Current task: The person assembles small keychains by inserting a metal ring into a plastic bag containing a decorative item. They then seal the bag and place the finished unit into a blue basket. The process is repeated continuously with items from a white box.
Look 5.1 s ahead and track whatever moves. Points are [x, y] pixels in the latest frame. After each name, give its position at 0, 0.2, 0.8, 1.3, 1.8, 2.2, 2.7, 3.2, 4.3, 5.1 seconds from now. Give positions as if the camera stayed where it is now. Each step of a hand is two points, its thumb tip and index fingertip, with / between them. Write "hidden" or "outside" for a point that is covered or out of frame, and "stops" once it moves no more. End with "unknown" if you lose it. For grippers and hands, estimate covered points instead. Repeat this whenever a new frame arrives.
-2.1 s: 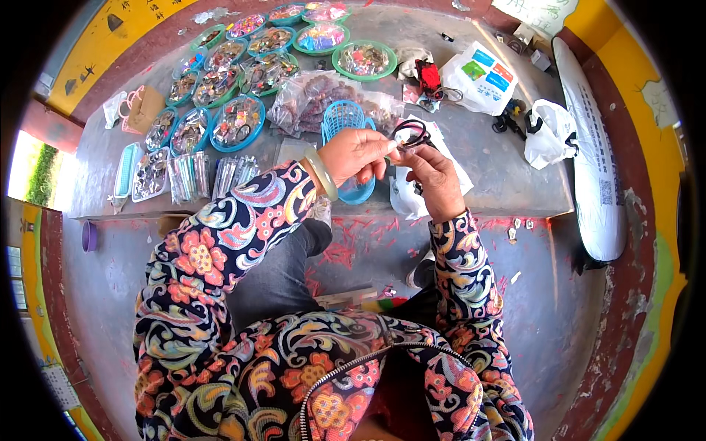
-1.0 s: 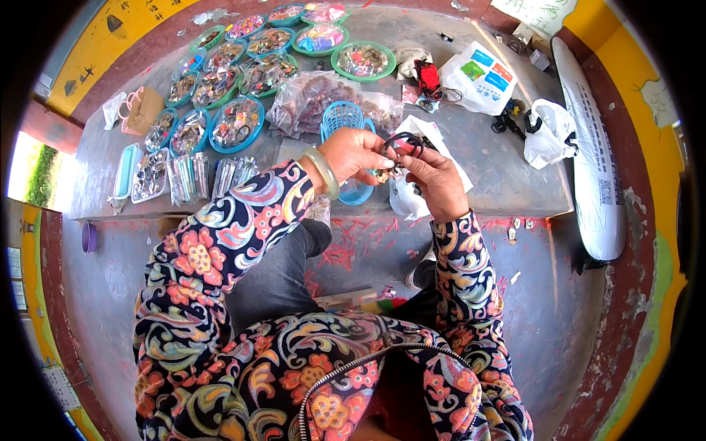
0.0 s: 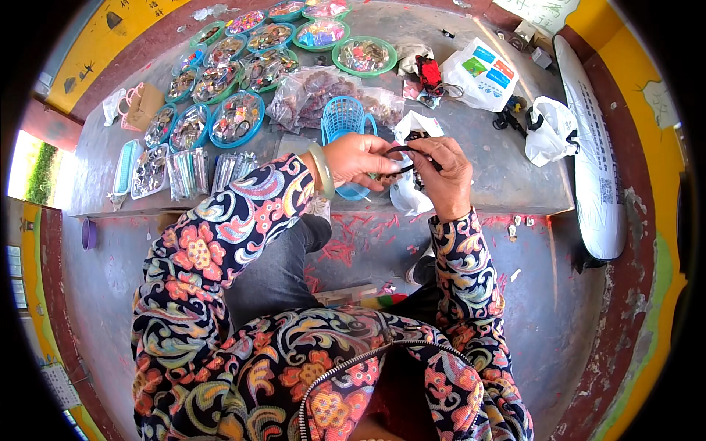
black hair ties with charms: [399, 162] [394, 166] [383, 171] [384, 166] [386, 171] [387, 172] [413, 140] [401, 140] [401, 138] [403, 172]
pink packaging tag: hidden hidden hidden [395, 149] hidden hidden hidden hidden [431, 128] [414, 133]
left hand: [394, 161]/[400, 161] [390, 149]/[399, 154] [391, 145]/[398, 158] [387, 141]/[396, 152] [391, 145]/[399, 154] [394, 148]/[400, 160] [388, 135]/[387, 135] [393, 145]/[398, 145] [385, 127]/[393, 130] [403, 165]/[412, 155]
right hand: [414, 157]/[415, 145] [415, 158]/[414, 146] [403, 163]/[400, 155] [407, 176]/[403, 151] [405, 188]/[392, 135] [389, 184]/[390, 130] [435, 145]/[445, 129] [413, 151]/[420, 128] [437, 138]/[426, 136] [417, 147]/[419, 147]

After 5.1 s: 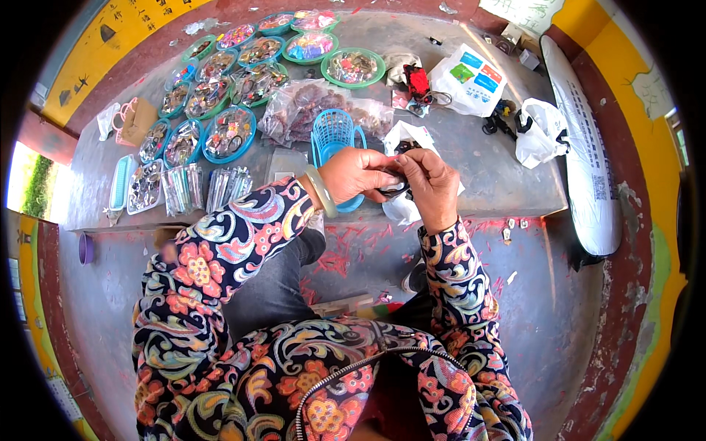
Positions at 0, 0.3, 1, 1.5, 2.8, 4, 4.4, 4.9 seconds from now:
left hand: [393, 178]/[402, 167] [384, 159]/[392, 161] [382, 145]/[395, 150] [381, 147]/[391, 149] [378, 141]/[389, 142] [382, 175]/[389, 170] stops
right hand: [406, 159]/[407, 159] [419, 151]/[413, 148] [409, 159]/[401, 150] [413, 157]/[408, 153] [412, 157]/[407, 154] [394, 170]/[394, 167] stops

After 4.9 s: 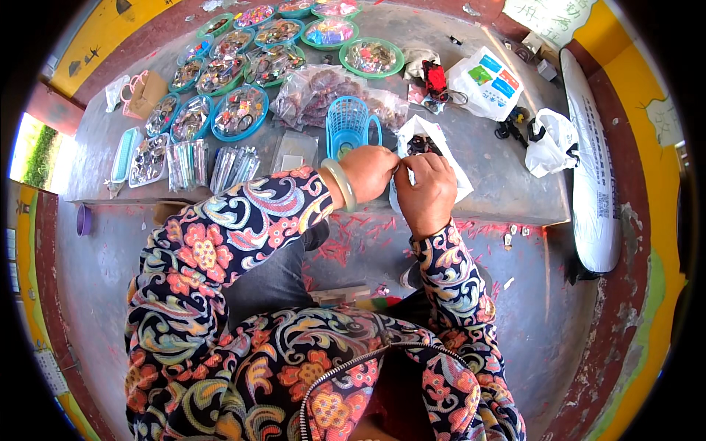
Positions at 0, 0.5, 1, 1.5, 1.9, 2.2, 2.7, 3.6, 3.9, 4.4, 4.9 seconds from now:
black hair ties with charms: [399, 172] [393, 171] [389, 170] [386, 170] [381, 171] [392, 174] [387, 172] [402, 178] [397, 176] [404, 169] [412, 158]
pink packaging tag: hidden [402, 158] [419, 156] [435, 156] [509, 240] hidden hidden hidden hidden hidden hidden
left hand: [391, 168]/[397, 166] [394, 159]/[398, 159] [394, 166]/[396, 162] [396, 150]/[404, 153] [392, 145]/[399, 152] [396, 148]/[405, 154] [394, 141]/[403, 148] [411, 147]/[419, 156] [403, 142]/[413, 151] [394, 130]/[408, 138] [401, 143]/[412, 135]
right hand: [407, 165]/[409, 164] [410, 161]/[409, 157] [407, 161]/[409, 159] [437, 157]/[434, 156] [516, 240]/[511, 239] [505, 324]/[513, 321] [530, 291]/[529, 290] [517, 312]/[519, 311] [548, 268]/[533, 261] [436, 177]/[435, 152] [427, 152]/[425, 144]

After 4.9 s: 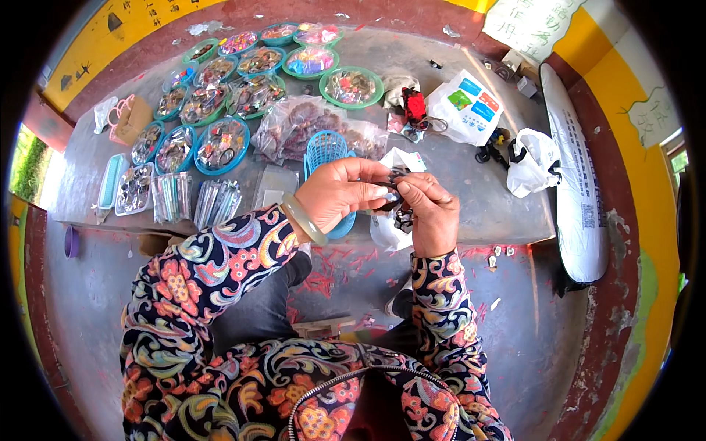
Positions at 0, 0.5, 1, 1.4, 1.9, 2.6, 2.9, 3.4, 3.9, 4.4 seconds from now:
black hair ties with charms: [387, 196] [381, 209] [382, 212] [383, 213] [382, 217] [375, 217] [374, 207] stops
left hand: [375, 182]/[387, 172] [375, 180]/[384, 180] stops
right hand: [402, 189]/[400, 181] [396, 192]/[393, 183] [399, 192]/[395, 180] [402, 195]/[396, 188] [401, 198]/[393, 197] [400, 197]/[392, 187] [397, 190]/[394, 182] [405, 189]/[401, 189] [391, 192]/[391, 190] [399, 194]/[394, 190]

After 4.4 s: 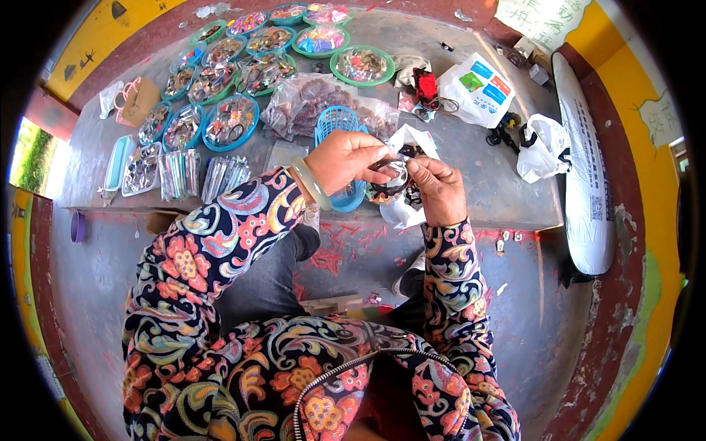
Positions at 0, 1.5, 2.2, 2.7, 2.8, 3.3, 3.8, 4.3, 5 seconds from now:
black hair ties with charms: [388, 180] [377, 156] [381, 185] [374, 193] [372, 196] [376, 178] [379, 184] [377, 186] [379, 180]
left hand: [384, 151]/[394, 156] [371, 133]/[383, 136] [385, 165]/[388, 170] [385, 183]/[386, 182] [387, 185]/[389, 183] [379, 153]/[380, 154] [380, 159]/[377, 156] stops
right hand: [412, 167]/[406, 164] [408, 186]/[400, 173] [404, 169]/[402, 167] [403, 171]/[400, 169] [399, 176]/[395, 173] [392, 173]/[391, 169] [389, 176]/[389, 176] [383, 181]/[384, 178] [392, 175]/[389, 174]

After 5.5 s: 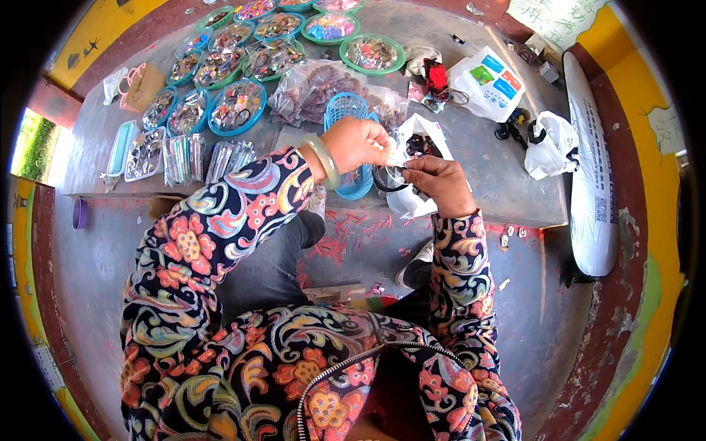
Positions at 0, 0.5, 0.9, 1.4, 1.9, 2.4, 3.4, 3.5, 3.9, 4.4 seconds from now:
black hair ties with charms: [392, 175] [388, 172] [350, 171] [350, 171] [350, 171] [350, 171] [350, 171] [350, 171] hidden hidden
stack of small plastic bags with red strip: hidden hidden hidden hidden [285, 169] [285, 169] [286, 151] [278, 133] [386, 136] [403, 179]
left hand: [387, 161]/[386, 151] [352, 86]/[359, 89] [355, 93]/[364, 96] [314, 66]/[327, 69] [254, 179]/[256, 184] [279, 183]/[275, 186] [286, 155]/[283, 156] [280, 139]/[283, 135] [385, 152]/[401, 130] [402, 190]/[415, 170]
right hand: [406, 174]/[405, 170] [398, 174]/[399, 170] [382, 156]/[382, 152] [389, 192]/[386, 190] [394, 271]/[398, 271] [391, 274]/[397, 274] [383, 263]/[385, 261] [384, 243]/[383, 242] [448, 138]/[459, 111] [426, 162]/[440, 136]

